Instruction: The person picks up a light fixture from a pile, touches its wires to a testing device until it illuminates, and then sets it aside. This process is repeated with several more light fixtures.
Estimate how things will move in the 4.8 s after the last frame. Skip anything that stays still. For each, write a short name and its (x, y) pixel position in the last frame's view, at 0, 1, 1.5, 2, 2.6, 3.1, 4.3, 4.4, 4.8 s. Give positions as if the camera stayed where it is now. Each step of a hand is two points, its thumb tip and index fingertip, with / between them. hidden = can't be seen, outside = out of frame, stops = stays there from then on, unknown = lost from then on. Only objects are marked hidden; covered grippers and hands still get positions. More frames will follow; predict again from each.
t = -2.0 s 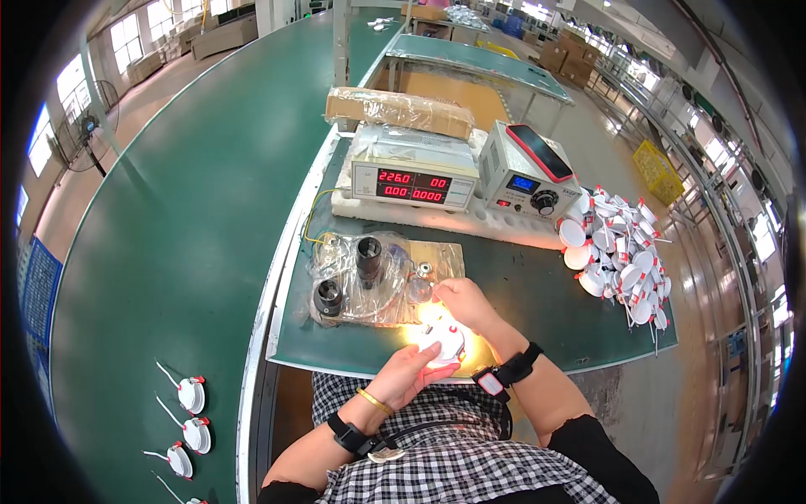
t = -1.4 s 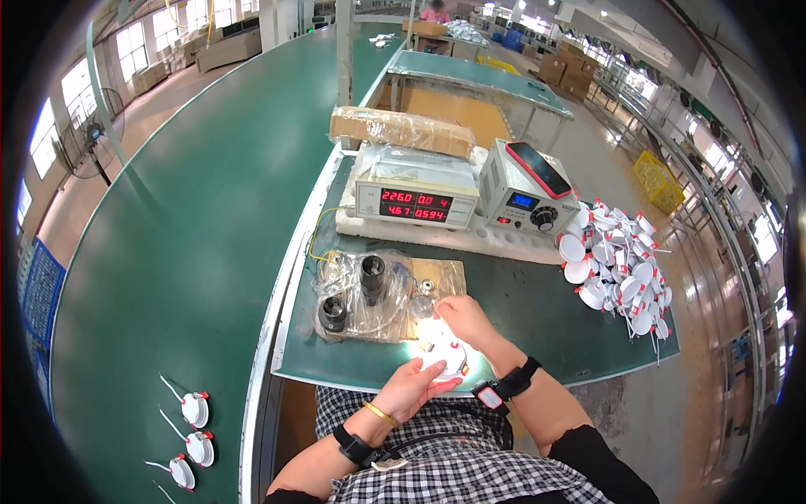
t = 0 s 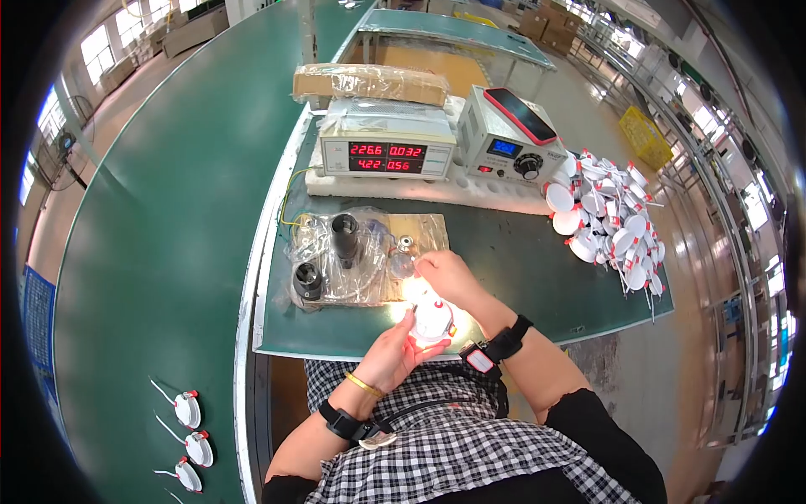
white round downlight with red clips: (431, 320) (269, 365) (223, 389) (181, 409) stops
white round downlight with red clips: hidden hidden (582, 186) (523, 276) (449, 331) (442, 318) (431, 314) stops
left hand: (412, 313)/(438, 314) (255, 376)/(262, 356) (236, 380)/(250, 361) (392, 307)/(400, 305) (443, 260)/(451, 262) (424, 277)/(429, 267) (428, 317)/(442, 318) stops
right hand: (419, 264)/(420, 274) (548, 209)/(557, 196) (571, 187)/(570, 187) (535, 293)/(544, 271) (463, 313)/(458, 297) (458, 276)/(450, 275) (424, 265)/(430, 278) stops

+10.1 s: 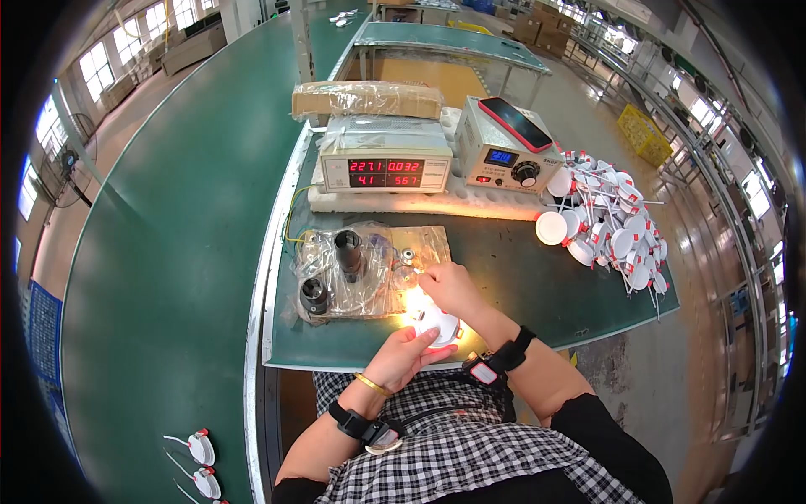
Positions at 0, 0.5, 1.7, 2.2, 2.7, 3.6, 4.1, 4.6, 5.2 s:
white round downlight with red clips: (436, 328) (436, 327) (438, 330) (444, 328) (426, 321) (431, 319) (285, 344) (193, 432) (193, 432)
white round downlight with red clips: (550, 228) (550, 228) (550, 228) (550, 228) (550, 228) (550, 228) (550, 228) (550, 228) (507, 309)
left hand: (434, 329)/(448, 331) (434, 329)/(447, 330) (416, 315)/(445, 320) (439, 335)/(446, 327) (405, 331)/(428, 315) (414, 335)/(428, 318) (269, 358)/(275, 330) (216, 388)/(226, 364) (444, 290)/(448, 267)
right hand: (421, 277)/(427, 287) (418, 276)/(428, 287) (422, 277)/(426, 287) (423, 276)/(426, 284) (429, 358)/(428, 297) (430, 348)/(432, 306) (514, 244)/(523, 222) (530, 247)/(535, 252) (489, 290)/(491, 285)

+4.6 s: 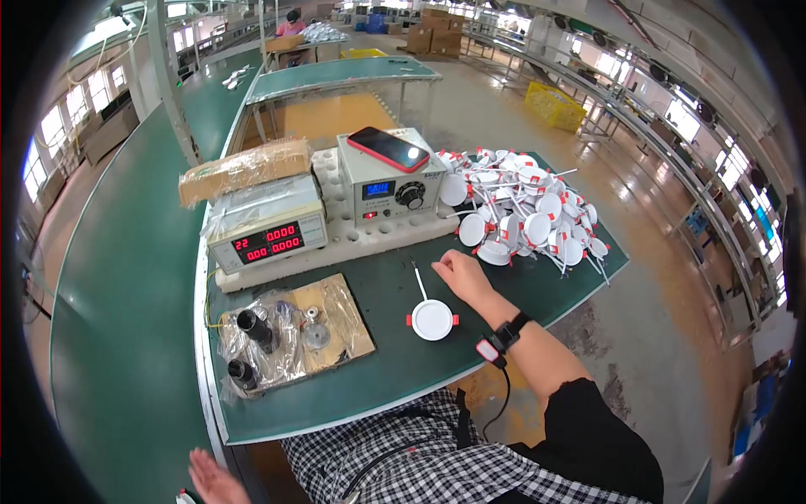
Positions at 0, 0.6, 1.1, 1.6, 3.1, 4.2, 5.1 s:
white round downlight with red clips: (432, 320) (417, 341) (359, 390) (322, 370) (337, 381) (333, 384) (330, 386)
left hand: (192, 473)/(193, 451) (337, 345)/(336, 322) (317, 337)/(320, 319) (310, 383)/(329, 369) (350, 387)/(354, 373) (339, 384)/(353, 373) (342, 385)/(355, 376)
right hand: (432, 267)/(441, 270) (390, 329)/(392, 323) (342, 356)/(335, 360) (335, 316)/(323, 317) (331, 330)/(340, 335) stops

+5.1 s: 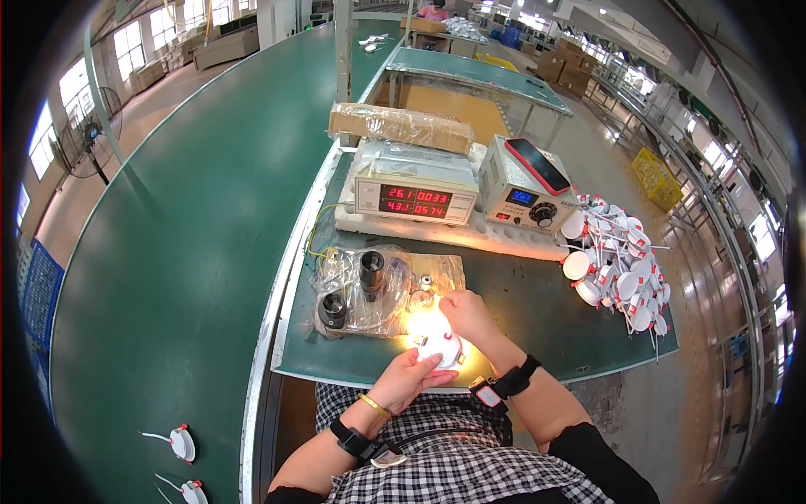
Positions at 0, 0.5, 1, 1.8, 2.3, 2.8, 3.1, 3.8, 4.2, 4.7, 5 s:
white round downlight with red clips: (440, 352) (439, 349) (441, 348) (222, 396) (202, 418) stops
white round downlight with red clips: hidden hidden hidden hidden (553, 265) (571, 240) (484, 370) (460, 374) (453, 353) (449, 356) (445, 354)
white round downlight with red clips: (576, 265) (576, 265) (576, 265) (580, 259) (519, 294) (510, 320) stops
left hand: (438, 355)/(448, 352) (436, 353)/(447, 352) (420, 339)/(448, 347) (205, 411)/(216, 388) (347, 335)/(358, 330) (451, 316)/(460, 312) (450, 309)/(462, 279) (441, 314)/(446, 292) (412, 342)/(416, 327) (442, 357)/(456, 355) (441, 360)/(447, 357)
right hand: (443, 301)/(449, 309) (443, 302)/(445, 309) (441, 302)/(444, 310) (572, 251)/(571, 251) (568, 252)/(566, 244) (579, 234)/(579, 230) (484, 319)/(479, 321) (456, 326)/(450, 326) (474, 297)/(466, 299) (442, 302)/(447, 309) (437, 303)/(444, 309)

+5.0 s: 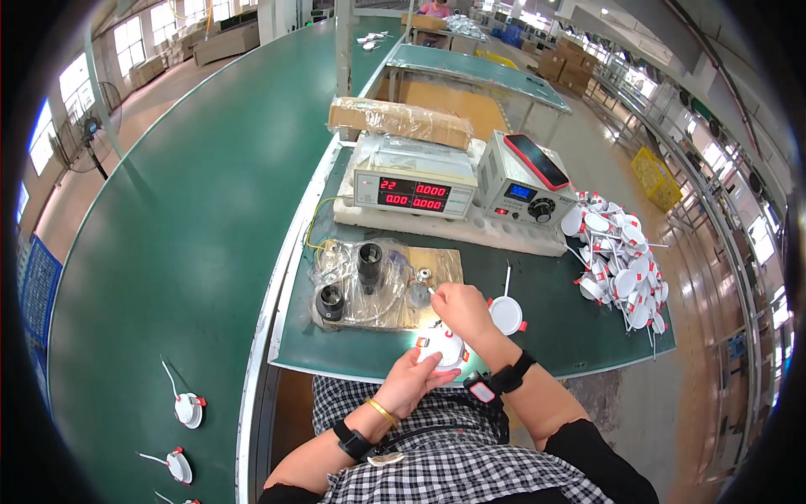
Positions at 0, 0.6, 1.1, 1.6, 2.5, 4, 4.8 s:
left hand: (438, 353)/(445, 350) (445, 354)/(450, 353) (438, 350)/(448, 350) (438, 352)/(448, 350) (439, 352)/(447, 350) (437, 351)/(446, 350) (450, 369)/(452, 345)

